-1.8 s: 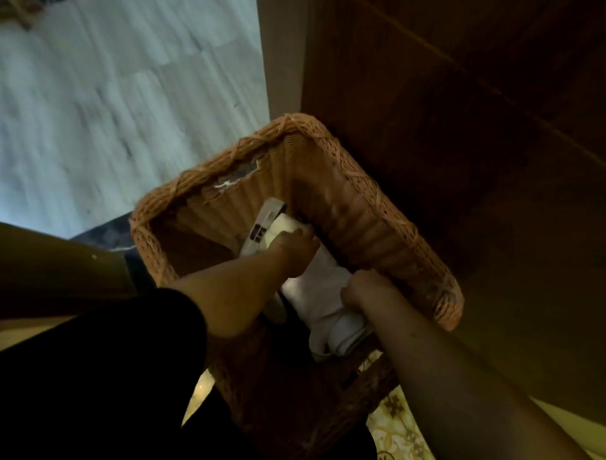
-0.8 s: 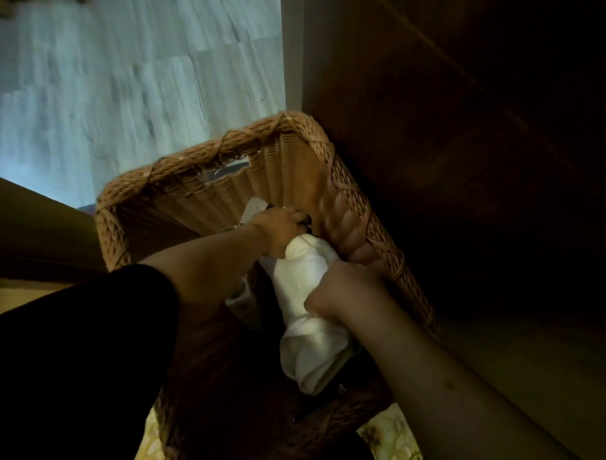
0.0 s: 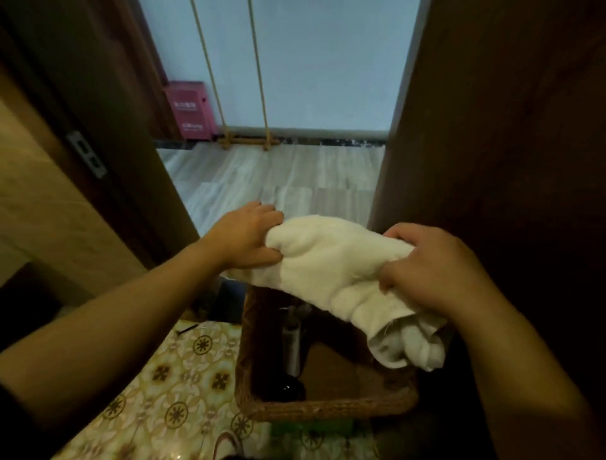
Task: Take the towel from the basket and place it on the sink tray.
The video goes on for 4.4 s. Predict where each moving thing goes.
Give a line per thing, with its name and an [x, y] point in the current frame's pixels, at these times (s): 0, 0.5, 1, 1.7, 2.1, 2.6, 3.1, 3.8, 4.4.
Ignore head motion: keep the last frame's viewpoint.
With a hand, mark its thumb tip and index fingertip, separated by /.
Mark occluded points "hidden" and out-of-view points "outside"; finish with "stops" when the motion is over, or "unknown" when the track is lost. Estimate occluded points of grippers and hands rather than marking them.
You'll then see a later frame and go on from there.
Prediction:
white towel: [336, 275] outside outside outside outside outside outside outside outside
left hand: [285, 257]/[277, 238] outside outside outside outside outside outside outside outside
right hand: [382, 275]/[377, 252] [91, 273]/[62, 234] outside outside outside outside outside outside outside

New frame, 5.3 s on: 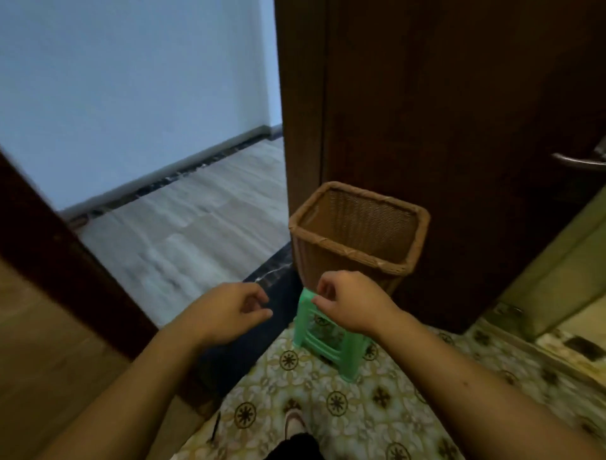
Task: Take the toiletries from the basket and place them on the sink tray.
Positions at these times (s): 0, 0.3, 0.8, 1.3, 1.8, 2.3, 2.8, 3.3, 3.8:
dark pump bottle with white label: hidden hidden [373, 281] [373, 281] [371, 278] [368, 276] [369, 253] [367, 201] [343, 313]
white pump bottle: hidden hidden [363, 280] [363, 280] [363, 280] [360, 292] [367, 258] [353, 189] [312, 253]
left hand: [272, 313]/[269, 304] [345, 249]/[341, 247] [345, 219]/[343, 221] [362, 240]/[356, 241] [382, 267]/[377, 272] [361, 267]/[358, 270] [367, 245]/[363, 246] [362, 193]/[361, 189] [321, 271]/[315, 273]
right hand: [311, 298]/[318, 298] [379, 253]/[384, 255] [387, 228]/[391, 229] [377, 240]/[378, 239] [357, 259]/[364, 259] [334, 276]/[336, 276] [347, 247]/[355, 243] [349, 176]/[349, 176] [296, 226]/[291, 221]

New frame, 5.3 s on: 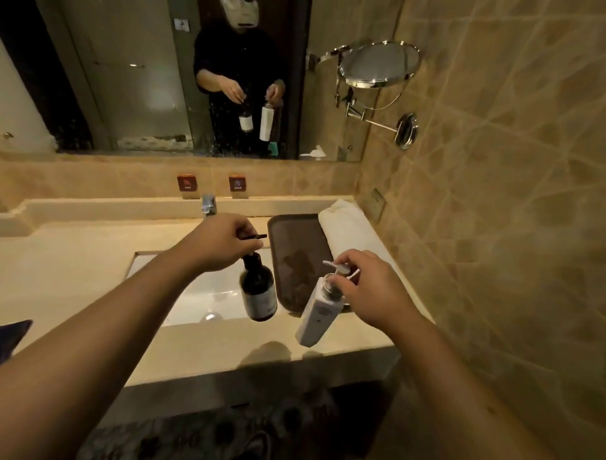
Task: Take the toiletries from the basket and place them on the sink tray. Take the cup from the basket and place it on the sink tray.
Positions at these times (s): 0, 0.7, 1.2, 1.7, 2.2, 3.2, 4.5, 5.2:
dark pump bottle with white label: [258, 287] [288, 201] [289, 208] stops
white pump bottle: [320, 311] [308, 225] [301, 222] stops
left hand: [262, 242]/[256, 240] [296, 180]/[291, 178] [296, 190]/[295, 189] [288, 194]/[286, 190] [338, 257]/[343, 250] unknown
right hand: [330, 277]/[332, 264] [308, 198]/[309, 195] [300, 192]/[301, 187] [308, 201]/[315, 189] [371, 269]/[379, 270] unknown

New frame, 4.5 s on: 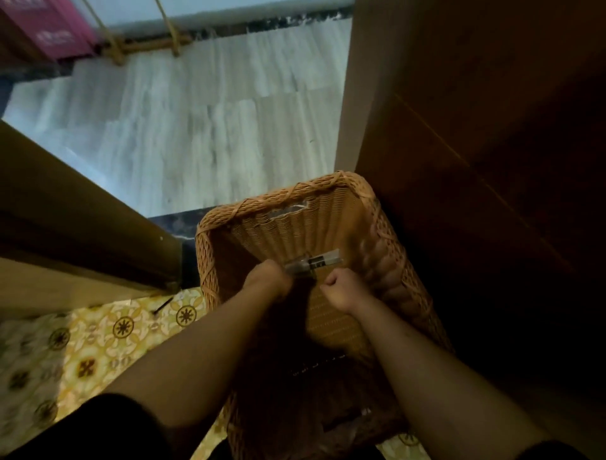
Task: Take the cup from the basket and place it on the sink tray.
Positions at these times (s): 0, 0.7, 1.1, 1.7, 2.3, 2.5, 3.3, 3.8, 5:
empty clear plastic cup: hidden [276, 268] [263, 267] [180, 245] outside outside outside outside outside
clear plastic cup with toothbrush packet: [305, 266] [300, 263] [302, 252] [240, 223] outside outside outside outside outside
left hand: [292, 281]/[286, 278] [280, 284]/[274, 272] [280, 277]/[278, 274] [180, 281]/[183, 253] outside outside outside outside outside
right hand: [320, 285]/[323, 288] [301, 267]/[304, 267] [302, 258]/[305, 265] [234, 244]/[240, 243] outside outside outside outside outside

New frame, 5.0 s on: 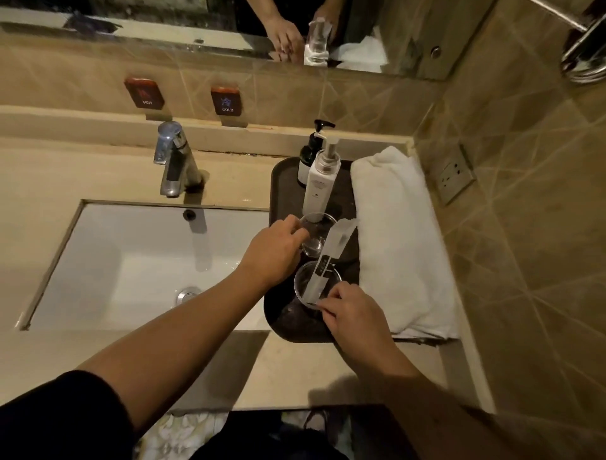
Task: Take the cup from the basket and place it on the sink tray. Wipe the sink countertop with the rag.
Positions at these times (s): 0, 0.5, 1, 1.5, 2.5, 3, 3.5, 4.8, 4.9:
dark navy rag: outside outside outside outside outside outside outside [19, 273] [23, 283]
left hand: [302, 251]/[305, 235] [299, 252]/[297, 243] [261, 293]/[249, 278] [70, 430]/[59, 407] outside outside outside outside outside
right hand: [322, 307]/[317, 301] [314, 313]/[316, 292] [313, 304]/[315, 286] [173, 372]/[180, 338] outside outside outside outside/[2, 243] outside/[11, 250]

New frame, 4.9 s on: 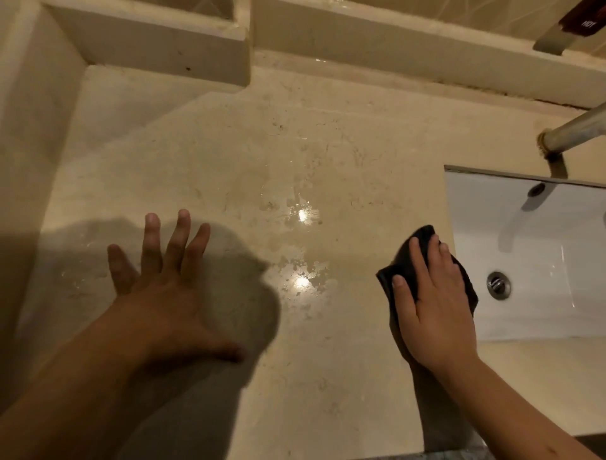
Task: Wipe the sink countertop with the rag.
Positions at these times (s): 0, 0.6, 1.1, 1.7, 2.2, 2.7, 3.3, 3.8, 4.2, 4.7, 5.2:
dark navy rag: [426, 280] [276, 256] [357, 191] [356, 257] [294, 170] [351, 239] [294, 238] [271, 205] [417, 207] [240, 267] [399, 261]
left hand: [246, 357]/[205, 217] [237, 344]/[212, 202] [245, 336]/[201, 189] [249, 334]/[195, 191] stops
right hand: [401, 274]/[418, 239] [233, 283]/[226, 237] [320, 188]/[327, 156] [312, 261]/[321, 220] [254, 176]/[254, 142] [306, 235]/[311, 201] [281, 214]/[292, 187] [257, 181]/[266, 171] [416, 179]/[432, 186] [219, 250]/[240, 240] [411, 224]/[414, 232]

